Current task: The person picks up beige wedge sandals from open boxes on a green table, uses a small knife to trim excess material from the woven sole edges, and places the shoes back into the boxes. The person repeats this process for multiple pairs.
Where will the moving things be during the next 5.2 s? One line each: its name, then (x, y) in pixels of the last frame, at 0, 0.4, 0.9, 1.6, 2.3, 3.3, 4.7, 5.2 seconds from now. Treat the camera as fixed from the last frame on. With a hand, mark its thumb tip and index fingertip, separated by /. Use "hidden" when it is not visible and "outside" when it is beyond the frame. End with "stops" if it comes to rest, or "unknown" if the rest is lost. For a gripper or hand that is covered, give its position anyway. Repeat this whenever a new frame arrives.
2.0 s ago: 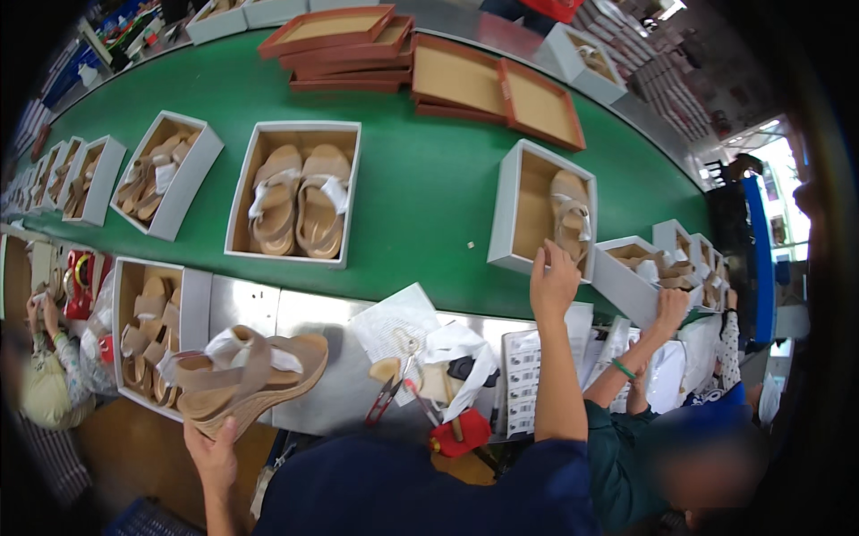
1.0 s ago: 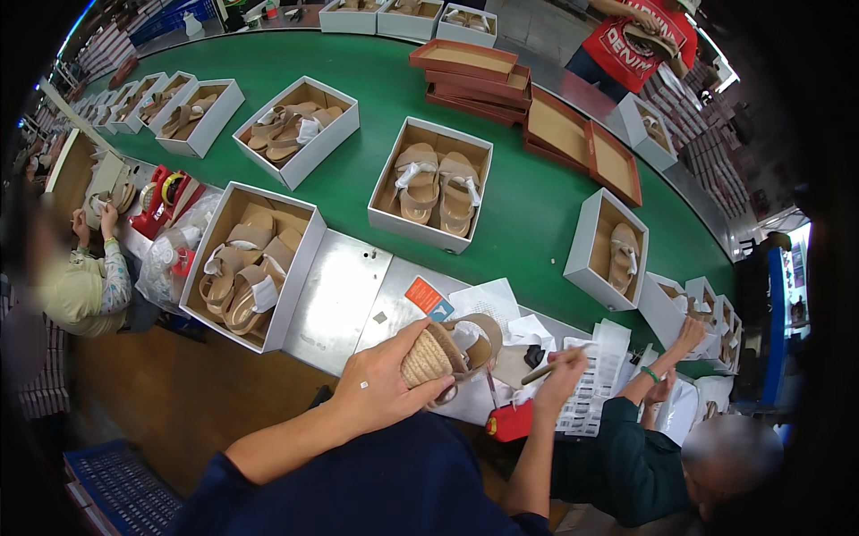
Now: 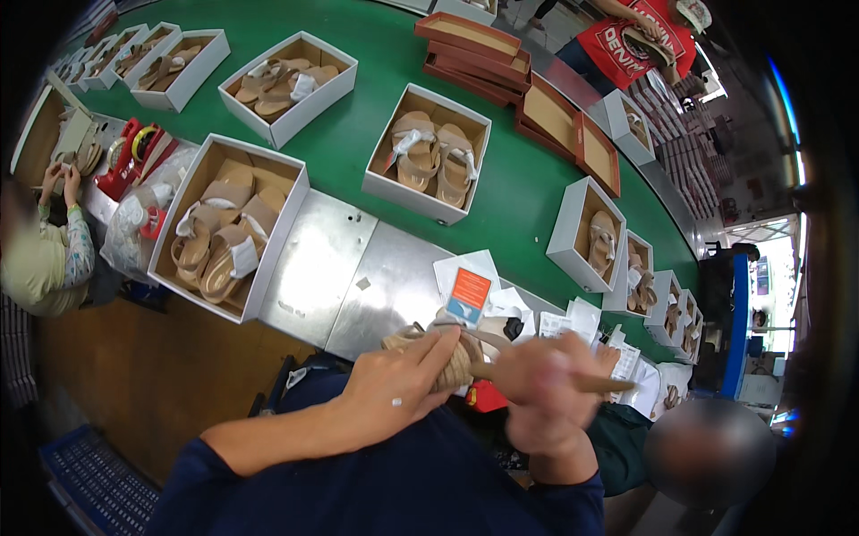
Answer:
beige wedge sandal: (440, 356) (433, 356) (456, 346) (376, 337) (396, 333) (394, 357) (419, 331) (419, 326)
wooden stick tool: (550, 379) (531, 358) (600, 325) (485, 331) (608, 395) (592, 240) (581, 304) (495, 260)
left hand: (453, 393)/(462, 327) (439, 400)/(461, 342) (439, 381)/(463, 307) (377, 334)/(427, 306) (364, 247)/(422, 265) (386, 295)/(452, 280) (440, 326)/(440, 262) (429, 310)/(434, 242)
right hand: (535, 434)/(567, 392) (690, 446)/(650, 457) (582, 335)/(575, 305) (480, 346)/(467, 328) (634, 390)/(569, 402) (550, 174)/(536, 257) (584, 256)/(547, 296) (493, 257)/(470, 274)

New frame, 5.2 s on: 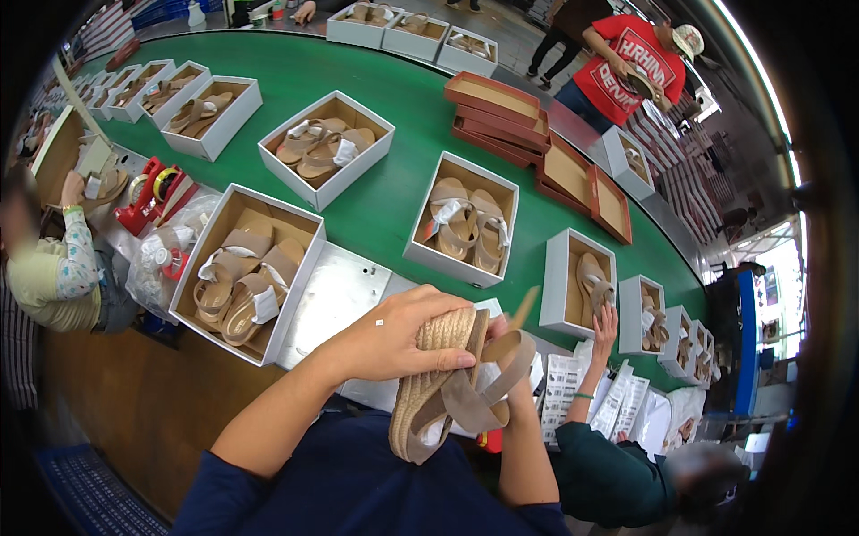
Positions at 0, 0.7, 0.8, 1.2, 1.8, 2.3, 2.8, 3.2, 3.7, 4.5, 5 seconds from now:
beige wedge sandal: (450, 379) (454, 384) (448, 382) (439, 356) (566, 297) (574, 271) stops
wooden stick tool: (518, 319) (603, 364) (613, 341) (470, 365) (459, 371) stops
beige wedge sandal: (451, 218) (451, 218) (451, 218) (451, 218) (451, 218) (451, 218) (451, 228) (456, 219) (370, 324) stops
beige wedge sandal: (489, 230) (489, 230) (489, 230) (489, 230) (489, 230) (489, 230) (493, 235) (505, 236) (414, 339) (414, 323) (416, 338)
left hand: (466, 367)/(467, 306) (467, 393)/(476, 320) (464, 380)/(473, 305) (457, 353)/(459, 282) (482, 407)/(501, 383) (457, 297)/(444, 283) (446, 237)/(435, 228) (444, 250)/(438, 231) (377, 353)/(349, 316) (361, 352)/(347, 298) (356, 373)/(341, 340)
right hand: (516, 315)/(494, 330) (617, 340)/(581, 348) (623, 316)/(592, 332) (464, 369)/(475, 360) (579, 320)/(590, 315) (544, 271)/(554, 262) (505, 240)/(507, 231) (519, 269)/(523, 248) (422, 366)/(439, 343) (389, 354)/(420, 316) (425, 383)/(437, 361)

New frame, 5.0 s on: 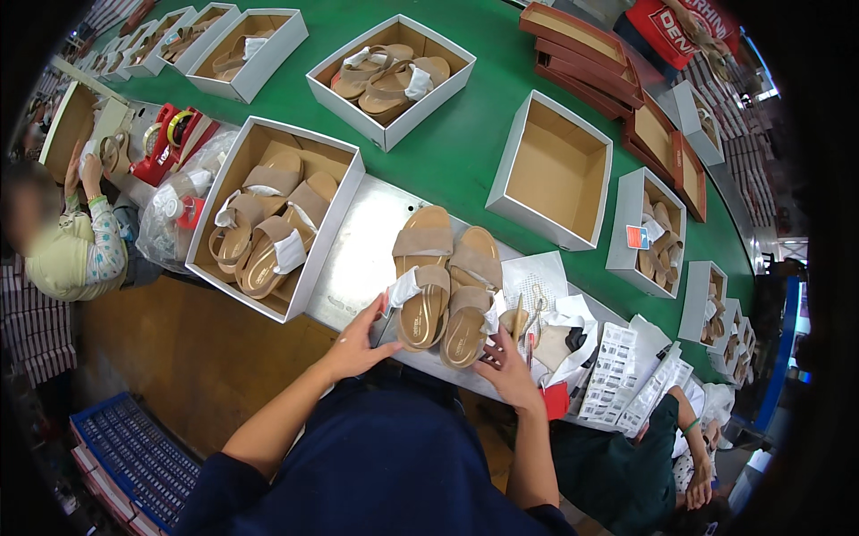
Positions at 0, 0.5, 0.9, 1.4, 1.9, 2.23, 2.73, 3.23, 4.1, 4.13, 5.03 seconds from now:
beige wedge sandal: (421, 276) (429, 284) (420, 296) (414, 310) (392, 271) (422, 278) (419, 194) (464, 248) (404, 307) (407, 307) (417, 295)
beige wedge sandal: (471, 295) (516, 311) (515, 320) (518, 325) (575, 325) (567, 322) (683, 321) (552, 280) (509, 359) (512, 358) (492, 314)
left hand: (398, 332)/(383, 291) (413, 293)/(441, 288) (409, 301)/(443, 288) (381, 325)/(423, 309) (342, 330)/(384, 285) (368, 283)/(395, 230) (417, 282)/(348, 178) (406, 284)/(453, 269) (385, 339)/(409, 261) (387, 339)/(411, 261) (374, 287)/(403, 278)
right hand: (477, 350)/(492, 323) (519, 330)/(491, 312) (523, 333)/(490, 314) (533, 344)/(502, 323) (565, 360)/(531, 325) (589, 358)/(602, 294) (639, 367)/(682, 351) (554, 346)/(528, 301) (498, 375)/(544, 332) (496, 377)/(542, 334) (530, 338)/(505, 312)

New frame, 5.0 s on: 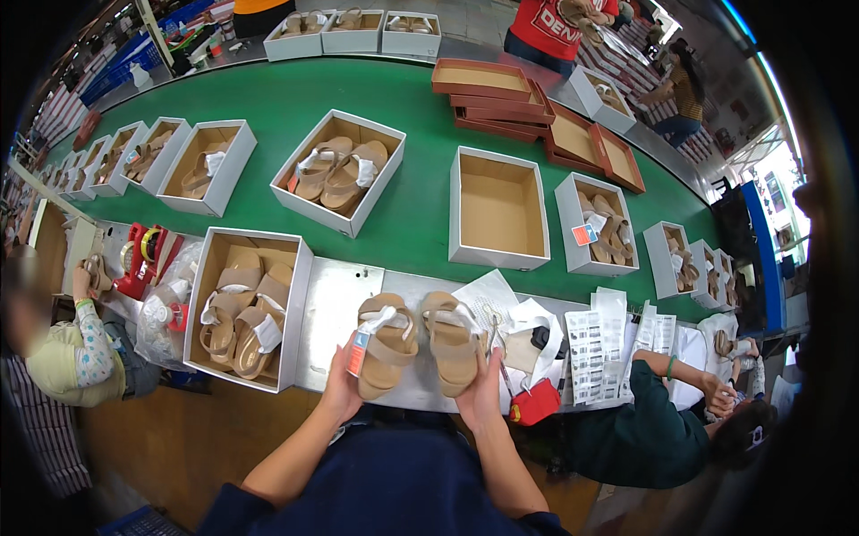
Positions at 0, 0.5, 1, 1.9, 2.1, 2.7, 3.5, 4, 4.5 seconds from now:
beige wedge sandal: (384, 344) (365, 298) (484, 235) (510, 186) (503, 195) (477, 207) (488, 180) stops
beige wedge sandal: (452, 342) (504, 307) (562, 253) (578, 201) (565, 208) (537, 214) (522, 187) stops
pair of beige wedge sandals: (338, 173) (338, 173) (338, 173) (338, 173) (338, 173) (338, 173) (338, 173) (338, 173) (358, 157)
left hand: (345, 347)/(369, 334) (349, 317)/(350, 311) (440, 286)/(476, 279) (530, 249)/(521, 224) (524, 248)/(517, 228) (508, 239)/(491, 225) (497, 228)/(486, 211) (370, 183)/(363, 182) (349, 167)/(342, 176)
right hand: (490, 350)/(465, 337) (529, 328)/(527, 321) (566, 315)/(531, 298) (571, 248)/(555, 235) (563, 246)/(548, 236) (534, 243)/(542, 240) (527, 238)/(544, 225) (425, 312)/(424, 304) (440, 321)/(440, 312)

